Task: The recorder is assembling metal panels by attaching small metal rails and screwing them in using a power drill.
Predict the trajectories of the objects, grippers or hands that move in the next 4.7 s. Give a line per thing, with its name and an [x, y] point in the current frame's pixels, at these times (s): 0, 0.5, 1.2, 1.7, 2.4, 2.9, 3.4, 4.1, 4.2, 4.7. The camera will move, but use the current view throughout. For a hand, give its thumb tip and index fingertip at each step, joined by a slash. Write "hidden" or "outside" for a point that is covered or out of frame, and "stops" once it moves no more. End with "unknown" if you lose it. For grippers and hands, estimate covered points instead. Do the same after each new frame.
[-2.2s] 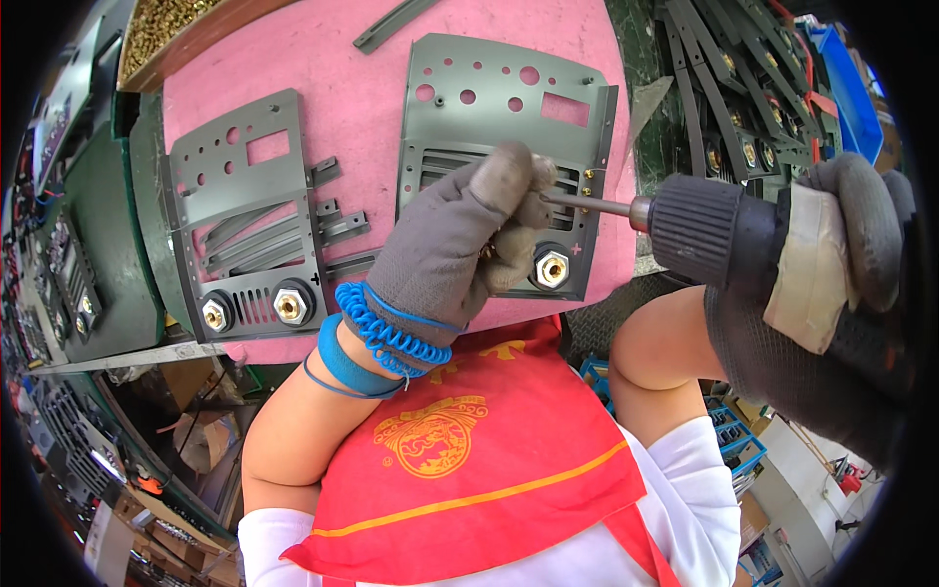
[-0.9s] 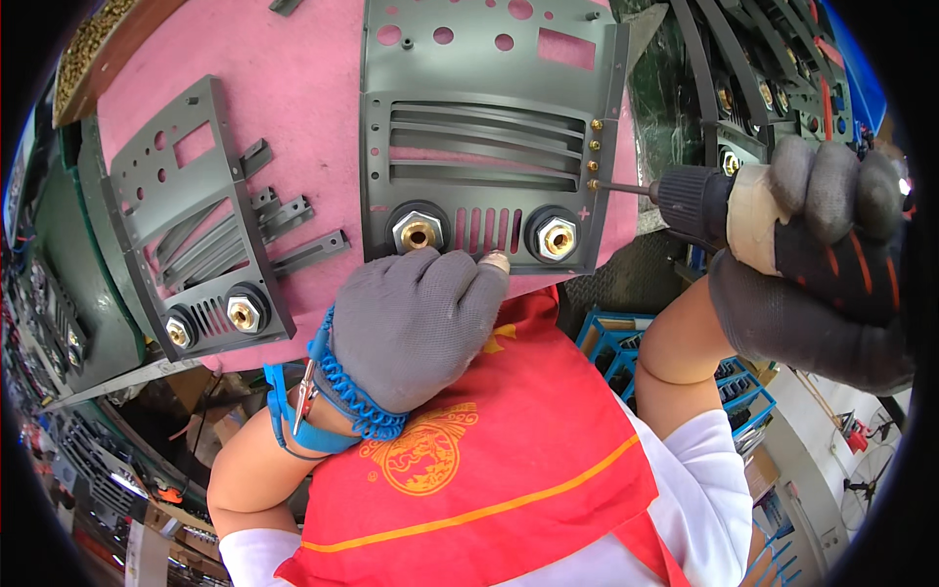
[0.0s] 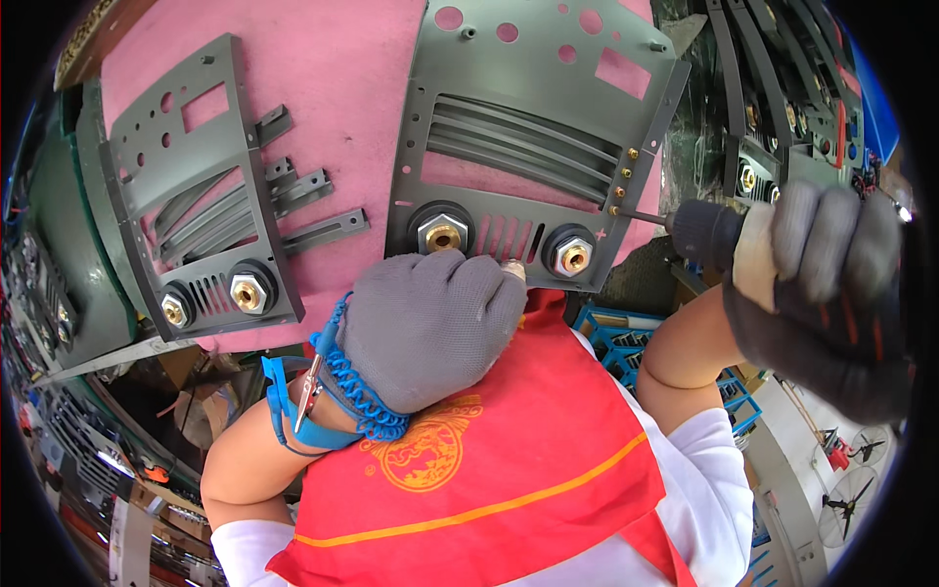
black power drill with taped body: [751, 249] [747, 263] [836, 175] hidden hidden [80, 480] outside outside outside outside
gray vented metal panel: [528, 129] [525, 124] [420, 32] stops
gray vented metal panel: [194, 179] [194, 179] [194, 179] [194, 179] [194, 179] [194, 179] [241, 173] [246, 174] [246, 171] [236, 179]
small brass screw: hidden hidden hidden hidden [334, 180] [340, 184] [187, 144] [250, 140] [253, 134] [295, 110]
left hand: [482, 312]/[517, 267] [488, 305]/[522, 261] [257, 223]/[335, 163] [132, 255]/[182, 215] [133, 270]/[194, 243] [128, 263]/[219, 234] [244, 342]/[223, 308] [281, 346]/[262, 318] stops
right hand: [830, 477]/[849, 344] [797, 491]/[828, 345] unknown

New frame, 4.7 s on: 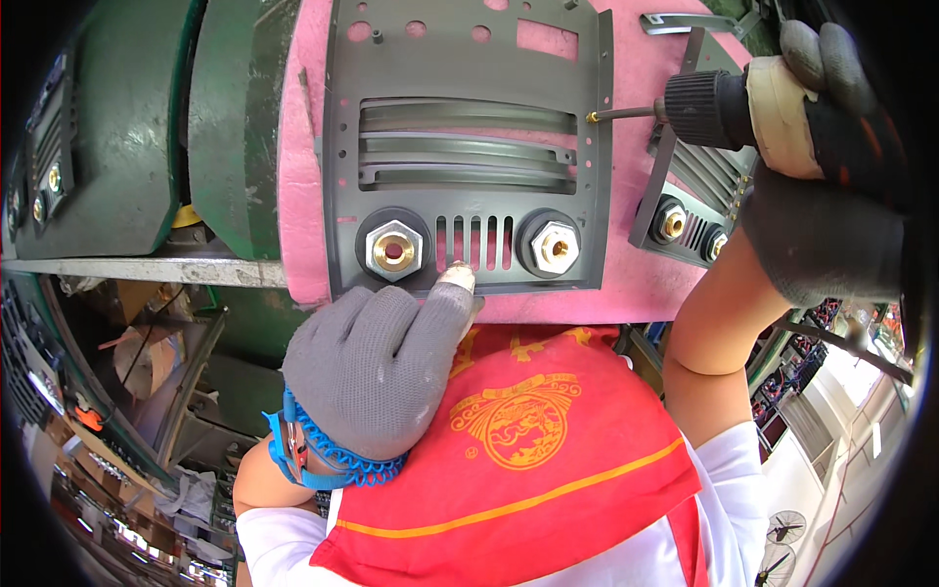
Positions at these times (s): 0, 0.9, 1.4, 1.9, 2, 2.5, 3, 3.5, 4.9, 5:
black power drill with taped body: [770, 114] [810, 222] [853, 338] [859, 350] [861, 352] [860, 295] [798, 237] [751, 213] [877, 408] [874, 403]
gray vented metal panel: [468, 123] [471, 139] [471, 139] [471, 139] [471, 139] [471, 139] [448, 136] [454, 140] [464, 120] [464, 120]
small brass screw: [593, 117] [597, 140] stops
small brass screw: hidden hidden hidden hidden hidden [659, 198] [618, 198] [584, 203] hidden hidden
left hand: [439, 320]/[454, 286] [458, 249]/[492, 187] [504, 127]/[557, 132] [497, 111]/[574, 180] [498, 114]/[582, 177] [493, 331]/[485, 266] [428, 318]/[438, 291] [422, 321]/[443, 287] [505, 110]/[574, 149] [512, 117]/[577, 168]

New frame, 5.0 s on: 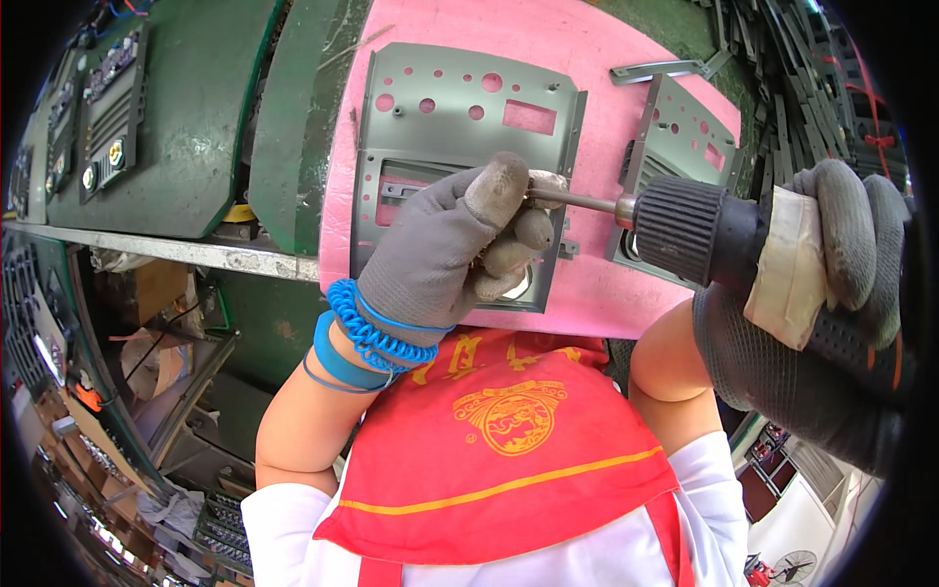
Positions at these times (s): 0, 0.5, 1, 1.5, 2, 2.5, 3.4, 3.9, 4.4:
black power drill with taped body: [756, 249] [741, 295] [684, 236] [698, 234] [662, 255] [746, 276] [772, 291] [768, 305] [750, 311]
gray vented metal panel: [465, 153] [465, 153] [469, 178] [478, 182] [479, 190] [489, 174] stops
small brass screw: hidden hidden [554, 219] [566, 223] [560, 230] [578, 243] stops
left hand: [495, 147]/[551, 190] [505, 166]/[557, 224] [425, 324]/[444, 291] [442, 327]/[455, 296] [435, 337]/[457, 303] [521, 216]/[554, 206] [544, 185]/[572, 209] [551, 183]/[564, 191] [533, 187]/[568, 203]
right hand: [816, 239]/[726, 224] [790, 319]/[719, 311] [753, 254]/[702, 260] [758, 235]/[724, 246] [733, 271]/[691, 285] [775, 360]/[729, 365] [835, 421]/[827, 418] [857, 400]/[861, 391] [864, 403]/[867, 393]

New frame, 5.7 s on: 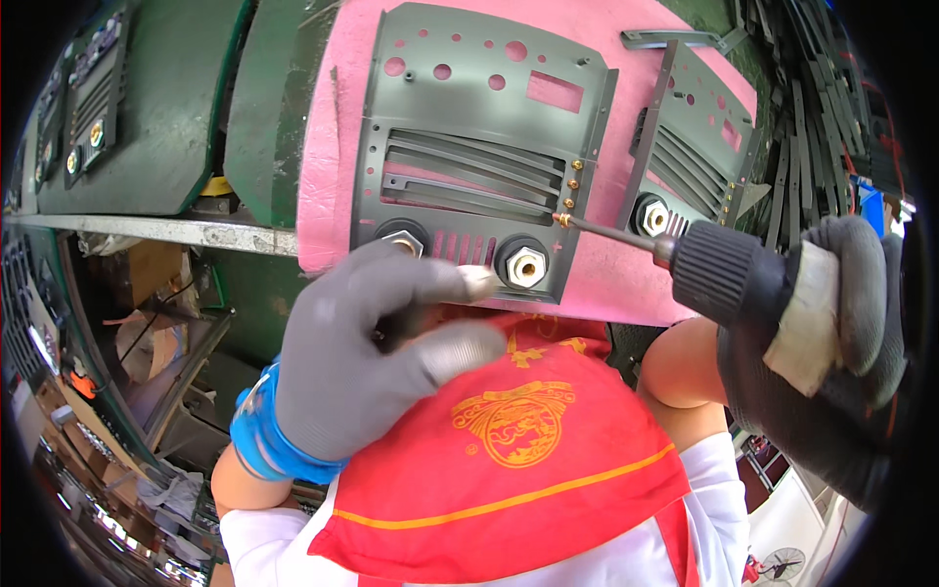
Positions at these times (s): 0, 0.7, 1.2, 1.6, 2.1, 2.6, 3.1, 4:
black power drill with taped body: hidden hidden hidden hidden hidden hidden [818, 289] [798, 290]
gray vented metal panel: [481, 150] [493, 160] [496, 167] [499, 131] stops
left hand: [478, 327]/[477, 261] [437, 319]/[460, 282] [433, 324]/[462, 291] [463, 272]/[466, 244] [525, 149]/[566, 162] [496, 106]/[553, 197] [498, 121]/[553, 195] [490, 127]/[538, 178]

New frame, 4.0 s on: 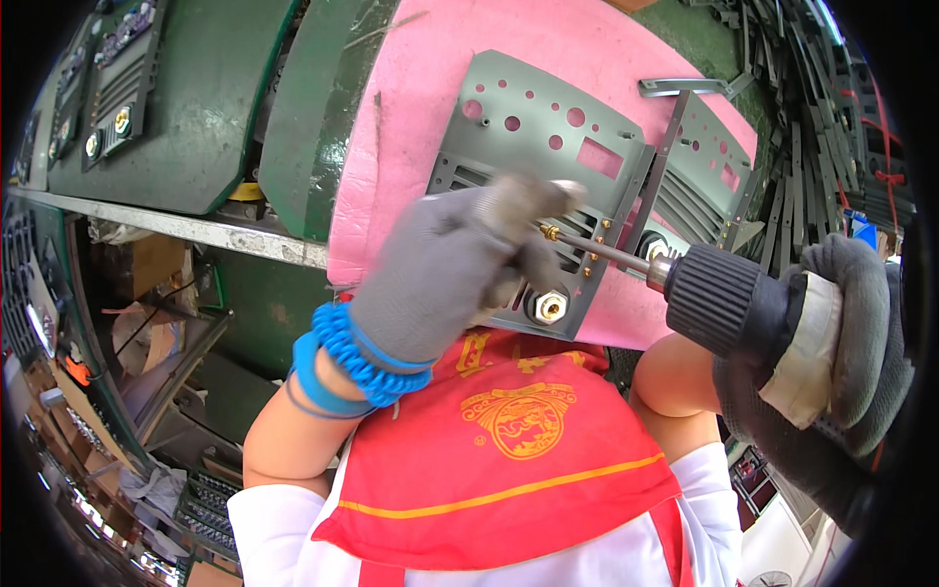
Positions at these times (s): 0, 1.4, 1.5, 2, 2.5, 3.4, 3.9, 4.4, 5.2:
black power drill with taped body: [781, 326] [719, 174] [696, 174] [632, 156] [618, 172] [763, 208] [728, 159] [650, 141] [765, 188]
gray vented metal panel: [540, 176] [608, 167] [604, 164] [609, 175] [608, 166] [608, 166] [608, 164] [607, 168] [594, 162]
small brass screw: [550, 232] [541, 159] [527, 165] hidden hidden hidden hidden hidden hidden
small brass screw: hidden hidden hidden hidden hidden hidden [541, 136] [507, 148] hidden
left hand: [550, 174]/[572, 217] [523, 196]/[521, 151] [522, 198]/[516, 160] [526, 196]/[516, 160] [450, 143]/[492, 136] [491, 100]/[562, 154] [530, 190]/[520, 127] [527, 179]/[521, 145] [491, 115]/[529, 134]
right hand: [811, 305]/[808, 267] [730, 162]/[752, 137] [702, 155]/[730, 127] [690, 164]/[736, 143] [823, 244]/[827, 226] [772, 220]/[828, 211] [769, 201]/[808, 179] [848, 195]/[743, 79] [905, 265]/[895, 270]

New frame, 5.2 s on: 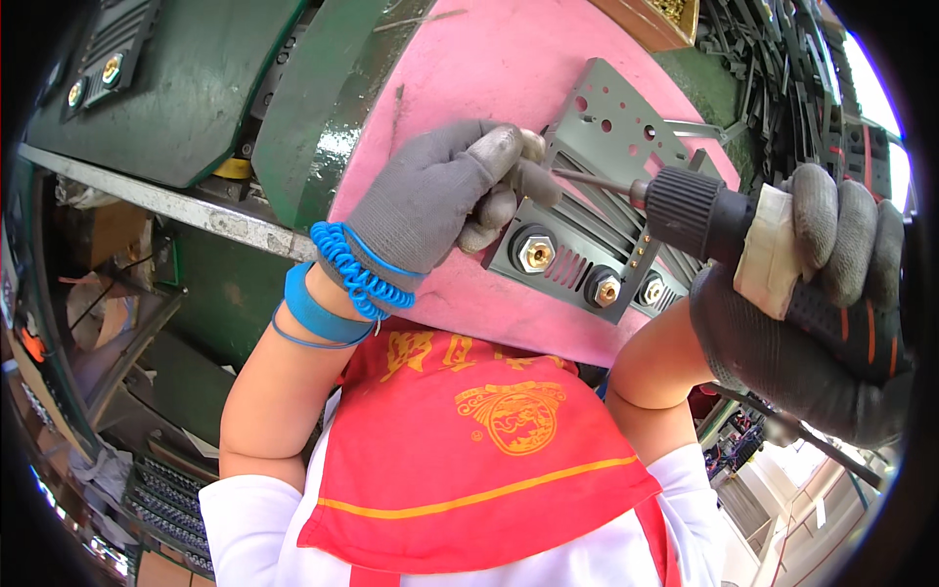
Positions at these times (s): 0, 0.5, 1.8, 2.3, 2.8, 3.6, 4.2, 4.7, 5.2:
black power drill with taped body: [756, 239] [753, 246] [700, 171] [654, 159] [753, 227] [746, 241] [731, 171] [678, 144] [765, 234]
gray vented metal panel: [599, 191] [599, 191] [597, 189] [592, 195] [595, 189] [595, 189] [605, 191] [601, 194] [571, 185]
small brass screw: hidden hidden hidden hidden hidden [545, 162] [575, 138] [552, 136] hidden
left hand: [510, 129]/[536, 151] [524, 107]/[565, 177] [533, 186]/[533, 145] [528, 186]/[523, 147] [520, 112]/[540, 119] [527, 109]/[570, 138] [542, 184]/[543, 119] [543, 184]/[541, 129] [494, 162]/[492, 109]
right hand: [871, 322]/[860, 322] [860, 314]/[870, 307] [764, 190]/[758, 125] [762, 206]/[753, 166] [792, 230]/[810, 251] [803, 244]/[825, 284] [833, 219]/[836, 165] [878, 201]/[784, 65] [838, 305]/[822, 268]

